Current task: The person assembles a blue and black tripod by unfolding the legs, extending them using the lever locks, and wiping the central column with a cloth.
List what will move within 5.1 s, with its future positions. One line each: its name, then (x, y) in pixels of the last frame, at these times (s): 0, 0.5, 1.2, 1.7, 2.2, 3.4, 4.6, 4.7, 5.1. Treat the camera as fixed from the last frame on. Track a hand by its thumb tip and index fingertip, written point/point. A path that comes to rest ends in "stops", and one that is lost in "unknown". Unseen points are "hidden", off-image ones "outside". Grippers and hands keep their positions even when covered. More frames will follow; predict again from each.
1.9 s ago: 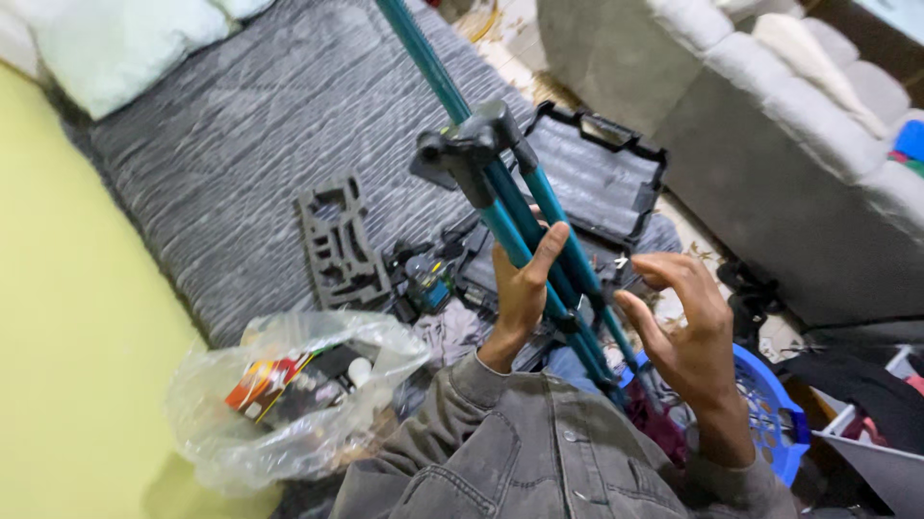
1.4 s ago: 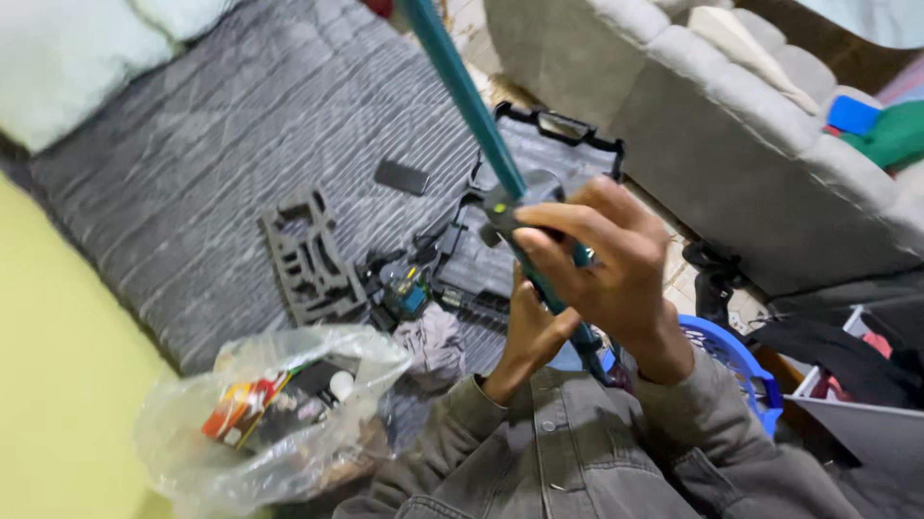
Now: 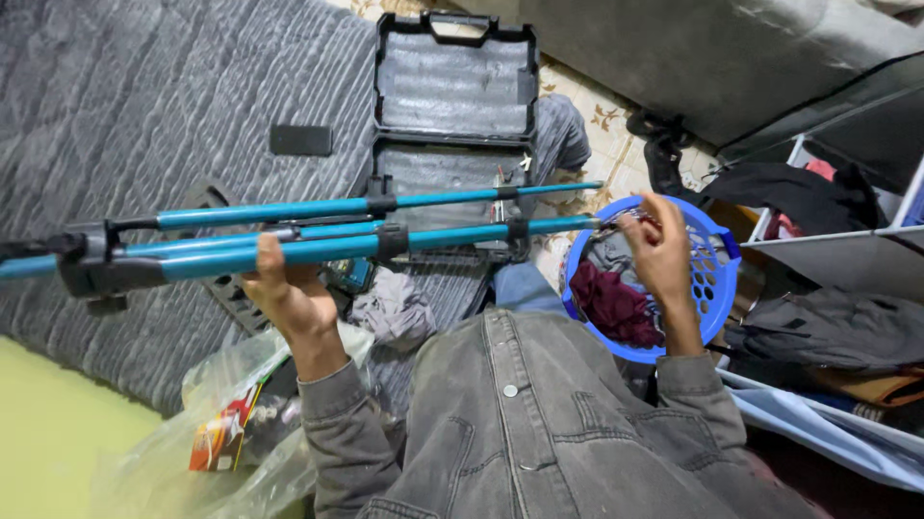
blue and black tripod: (310, 238) (275, 278) (266, 295) (300, 283) (297, 284) (288, 288) (328, 271) (322, 270) (310, 285)
left hand: (266, 241)/(257, 224) (174, 293)/(216, 253) (201, 337)/(214, 267) (228, 320)/(263, 259) (224, 322)/(244, 270) (204, 325)/(235, 254) (266, 291)/(294, 233) (258, 291)/(285, 235) (243, 308)/(265, 250)
right hand: (622, 218)/(638, 194) (639, 204)/(615, 189) (695, 164)/(673, 178) (723, 181)/(711, 193) (595, 215)/(629, 190) (523, 301)/(518, 271) (535, 295)/(531, 270) (529, 307)/(528, 277) (547, 272)/(554, 224)

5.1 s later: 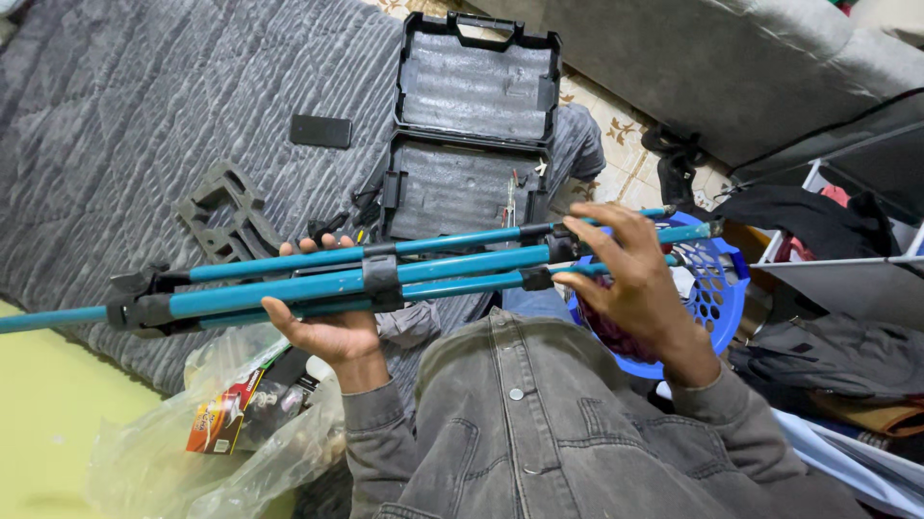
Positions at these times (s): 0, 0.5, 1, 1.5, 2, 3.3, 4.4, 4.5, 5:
blue and black tripod: (329, 283) (320, 283) (320, 288) (322, 295) (307, 307) (315, 316) (284, 310) (288, 309) (266, 296)
left hand: (263, 303)/(285, 248) (255, 303)/(279, 244) (262, 311)/(277, 244) (260, 332)/(282, 253) (239, 357)/(268, 268) (247, 370)/(277, 276) (207, 335)/(235, 279) (213, 334)/(242, 280) (202, 318)/(234, 271)
right hand: (562, 277)/(571, 229) (545, 302)/(554, 254) (543, 316)/(554, 280) (560, 293)/(563, 260) (526, 329)/(521, 294) (520, 341)/(506, 299) (744, 240)/(664, 204) (739, 234)/(650, 200) (688, 219)/(622, 193)

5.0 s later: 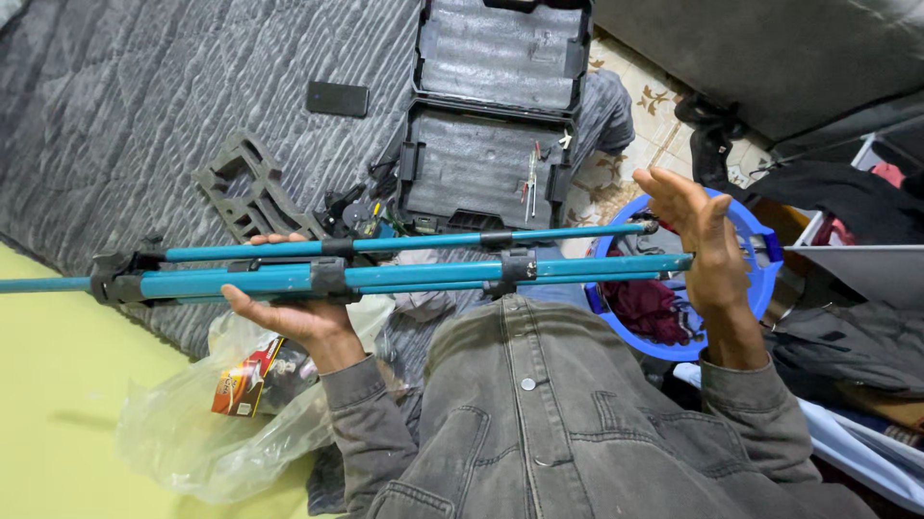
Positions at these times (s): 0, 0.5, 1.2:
blue and black tripod: (282, 272) (273, 276) (286, 291)
left hand: (221, 292)/(252, 245) (204, 311)/(225, 243) (198, 335)/(222, 240)
right hand: (728, 199)/(654, 170) (629, 239)/(643, 220) (522, 293)/(509, 302)

